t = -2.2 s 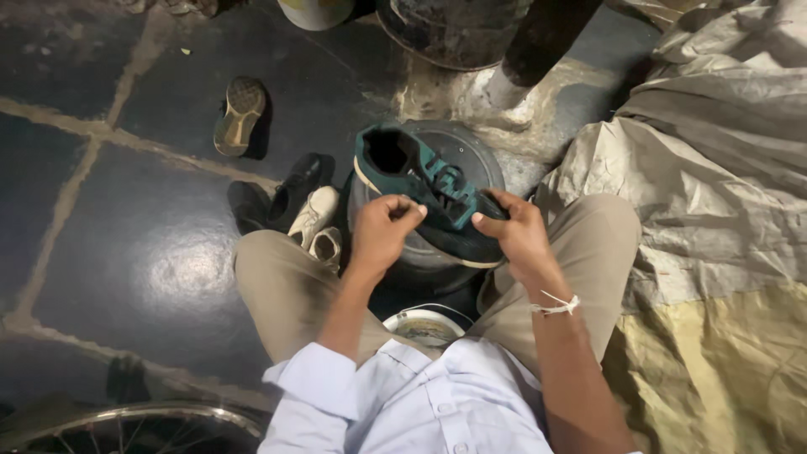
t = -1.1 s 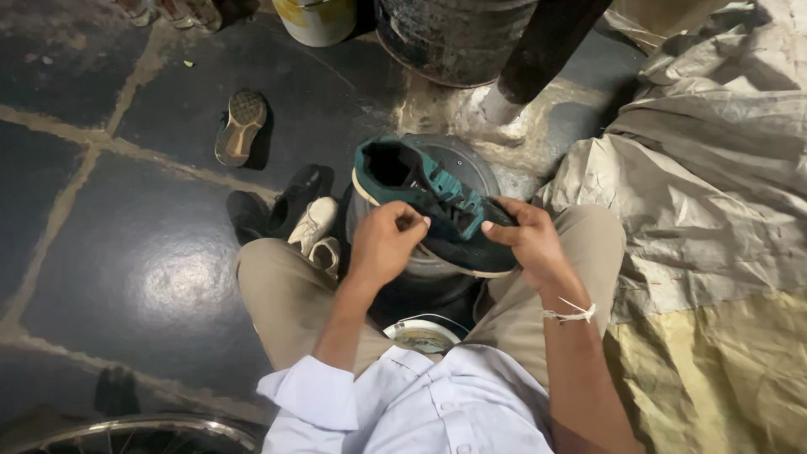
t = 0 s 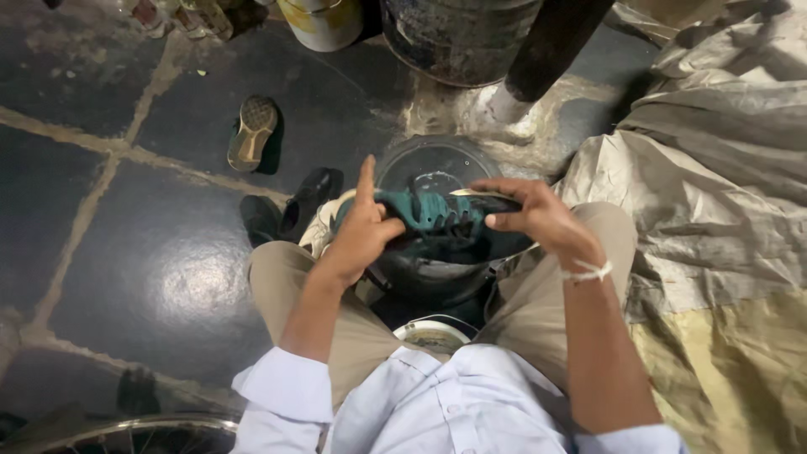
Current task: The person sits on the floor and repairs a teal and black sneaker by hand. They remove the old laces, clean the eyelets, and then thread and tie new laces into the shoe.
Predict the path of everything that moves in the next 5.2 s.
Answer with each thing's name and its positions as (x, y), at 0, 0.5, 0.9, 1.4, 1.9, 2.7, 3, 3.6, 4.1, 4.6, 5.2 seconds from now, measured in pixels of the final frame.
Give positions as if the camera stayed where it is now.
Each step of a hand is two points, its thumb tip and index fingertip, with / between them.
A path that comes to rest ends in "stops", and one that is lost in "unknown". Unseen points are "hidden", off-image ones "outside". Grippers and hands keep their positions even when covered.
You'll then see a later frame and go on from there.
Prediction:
teal and black sneaker: (439, 222) (433, 210) (431, 192) (426, 204) (429, 211) (418, 215) (420, 210) (410, 202) (393, 198) (419, 219) (432, 235)
black shoelace: (451, 223) (436, 218) (431, 203) (430, 221) (436, 228) (430, 232) (430, 226) (427, 227) (436, 246) (516, 240) (512, 206)
left hand: (396, 233)/(367, 168) (409, 218)/(383, 173) (412, 223)/(364, 179) (414, 229)/(356, 192) (426, 239)/(373, 185) (420, 234)/(363, 196) (396, 218)/(376, 191) (395, 233)/(363, 181) (376, 224)/(343, 172) (402, 239)/(383, 179) (410, 218)/(411, 198)
right hand: (488, 226)/(472, 187) (469, 187)/(473, 138) (433, 229)/(441, 226) (433, 248)/(442, 249) (439, 255)/(448, 252) (434, 258)/(441, 259) (438, 248)/(444, 250) (448, 248)/(442, 243) (477, 287)/(471, 282) (615, 261)/(615, 245) (586, 207)/(591, 172)

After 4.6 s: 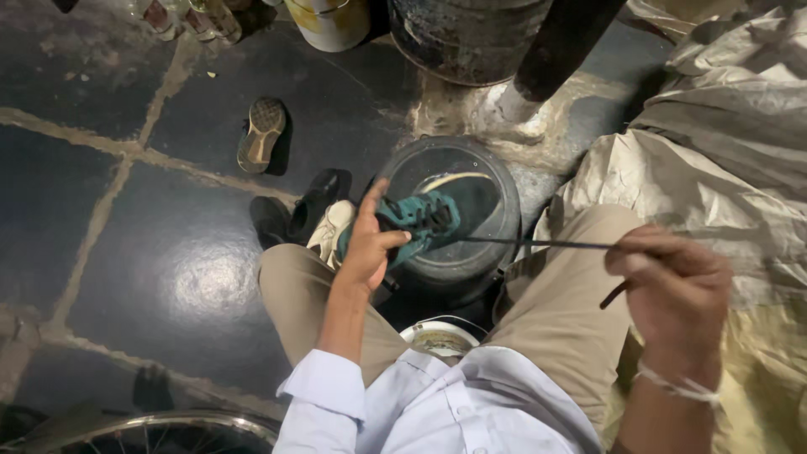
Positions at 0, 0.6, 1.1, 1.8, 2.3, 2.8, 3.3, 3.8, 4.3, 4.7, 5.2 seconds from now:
teal and black sneaker: (425, 219) (439, 235) (439, 237) (429, 214) (439, 210) (451, 271) (451, 277) (453, 270) (452, 272) (442, 255) (445, 223)
black shoelace: (523, 242) (519, 208) (519, 205) (461, 238) (446, 219) (488, 236) (460, 253) (465, 240) (461, 240) (478, 233) (455, 218)
left hand: (408, 239)/(389, 179) (417, 218)/(418, 197) (423, 242)/(416, 203) (419, 234)/(405, 187) (433, 249)/(410, 191) (447, 251)/(433, 206) (435, 230)/(428, 211) (442, 227)/(439, 210) (449, 250)/(434, 215) (446, 247)/(428, 210) (431, 236)/(406, 186)
right hand: (626, 264)/(626, 248) (596, 209)/(601, 172) (597, 216)/(607, 167) (500, 240)/(497, 232) (450, 245)/(446, 227) (460, 214)/(459, 208) (442, 227)/(445, 230) (449, 203)/(452, 206) (441, 199)/(450, 195) (497, 181)/(499, 166) (482, 233)/(503, 221)

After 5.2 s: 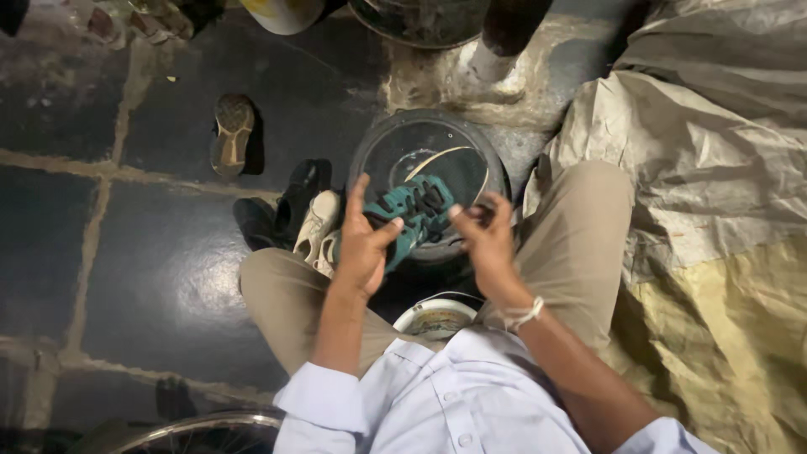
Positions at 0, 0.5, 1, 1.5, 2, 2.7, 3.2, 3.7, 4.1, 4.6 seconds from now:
teal and black sneaker: (415, 208) (426, 206) (407, 196) (407, 195) (397, 205) (410, 199) (402, 196) (383, 191) (388, 191) (387, 185)
black shoelace: (425, 202) (431, 203) (409, 192) (411, 200) (400, 212) (417, 203) (417, 214) (406, 231) (414, 237) (438, 247)
left hand: (401, 225)/(369, 176) (394, 207)/(371, 177) (365, 203)/(339, 175) (383, 208)/(355, 179) (369, 209)/(343, 189) (390, 229)/(369, 191) (372, 215)/(351, 189) (354, 210)/(329, 184) (354, 208)/(330, 177) (357, 197)/(328, 165)
right hand: (456, 213)/(478, 196) (484, 176)/(477, 176) (481, 188)/(506, 175) (417, 225)/(423, 221) (411, 263)/(411, 247) (413, 231)/(413, 215) (427, 246)/(431, 233) (419, 277)/(425, 279) (437, 287)/(434, 283) (508, 314)/(490, 303)

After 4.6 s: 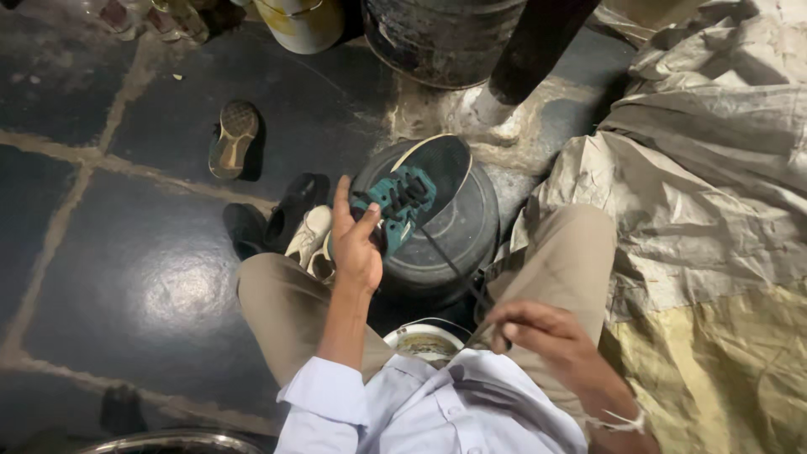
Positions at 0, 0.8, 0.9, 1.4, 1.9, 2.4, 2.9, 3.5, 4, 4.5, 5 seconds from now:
teal and black sneaker: (403, 202) (420, 201) (421, 202) (424, 210) (436, 231) (425, 234) (412, 245) (412, 242) stops
black shoelace: (449, 262) (539, 269) (553, 268) (578, 246) (539, 273) (431, 247) (430, 248) (422, 247) (422, 248) (415, 242) (407, 235)
left hand: (376, 209)/(350, 176) (393, 212)/(370, 177) (393, 215)/(369, 180) (394, 220)/(377, 186) (411, 230)/(401, 193) (409, 236)/(394, 195) (396, 238)/(381, 213) (398, 251)/(377, 226) (391, 248)/(390, 227) (392, 245)/(395, 230) (395, 245)/(396, 229)
right hand: (511, 330)/(494, 319) (743, 400)/(739, 372) (765, 401)/(753, 371) outside/(792, 296) (705, 232)/(699, 229) (452, 236)/(446, 237) (446, 238)/(440, 236) (448, 242)/(445, 237) (439, 252)/(438, 251) (424, 253)/(424, 254) (414, 249)/(412, 254)

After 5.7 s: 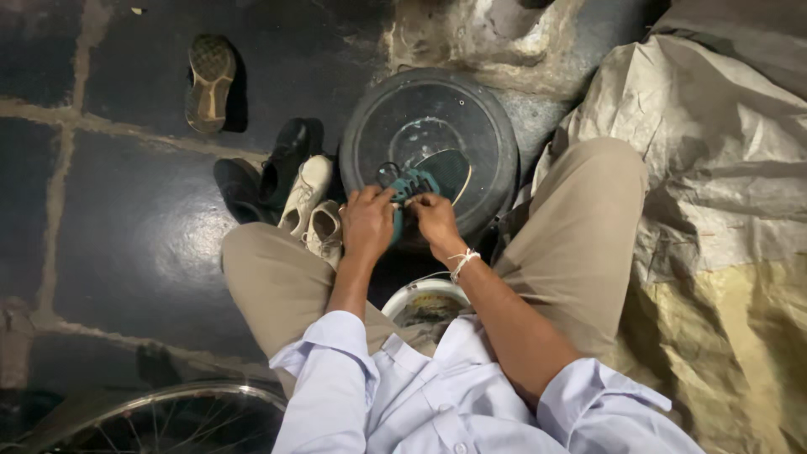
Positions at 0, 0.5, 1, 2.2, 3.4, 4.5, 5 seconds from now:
teal and black sneaker: (412, 193) (413, 192) (415, 195) (412, 198) (411, 197) (406, 161) (453, 120)
black shoelace: (403, 189) (406, 188) (402, 191) (403, 192) (404, 189) (399, 167) (365, 165)
left hand: (393, 205)/(393, 192) (398, 201)/(394, 194) (396, 194)/(389, 193) (396, 196)/(392, 197) (394, 196)/(396, 197) (383, 188)/(380, 186) (242, 216)/(242, 211)
right hand: (410, 204)/(406, 206) (410, 205)/(408, 208) (413, 202)/(412, 203) (414, 206)/(415, 206) (410, 203)/(420, 198) (439, 200)/(464, 166) (481, 173)/(512, 138)

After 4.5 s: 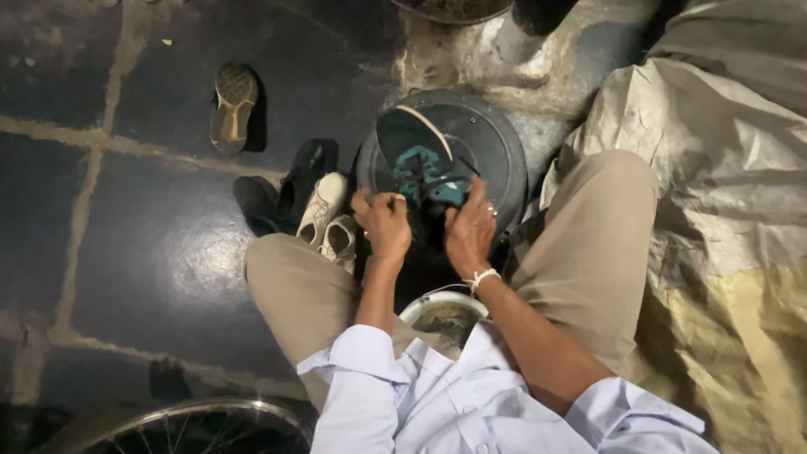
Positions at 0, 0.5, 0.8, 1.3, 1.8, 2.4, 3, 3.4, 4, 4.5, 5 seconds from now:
teal and black sneaker: (422, 174) (469, 134) (457, 130) (442, 133) (439, 136) (438, 136) (427, 149) (419, 155) stops
black shoelace: (415, 180) (381, 179) (442, 161) (436, 154) (421, 190) (430, 162) (428, 171) (419, 177) (409, 178) (426, 170) (416, 173)
left hand: (399, 200)/(396, 198) (262, 227)/(262, 223) (393, 188)/(384, 172) (437, 189)/(431, 187) (392, 225)/(391, 198) (441, 193)/(436, 199) (426, 203)/(427, 212) (428, 205)/(431, 205) (418, 205)/(410, 196) (420, 202)/(426, 205) (417, 201)/(420, 201)
right hand: (454, 211)/(478, 178) (496, 184)/(525, 150) (494, 185)/(515, 144) (494, 190)/(505, 147) (505, 182)/(505, 141) (499, 184)/(499, 145) (492, 186)/(486, 153) (489, 190)/(480, 154) (478, 191)/(471, 158) stops

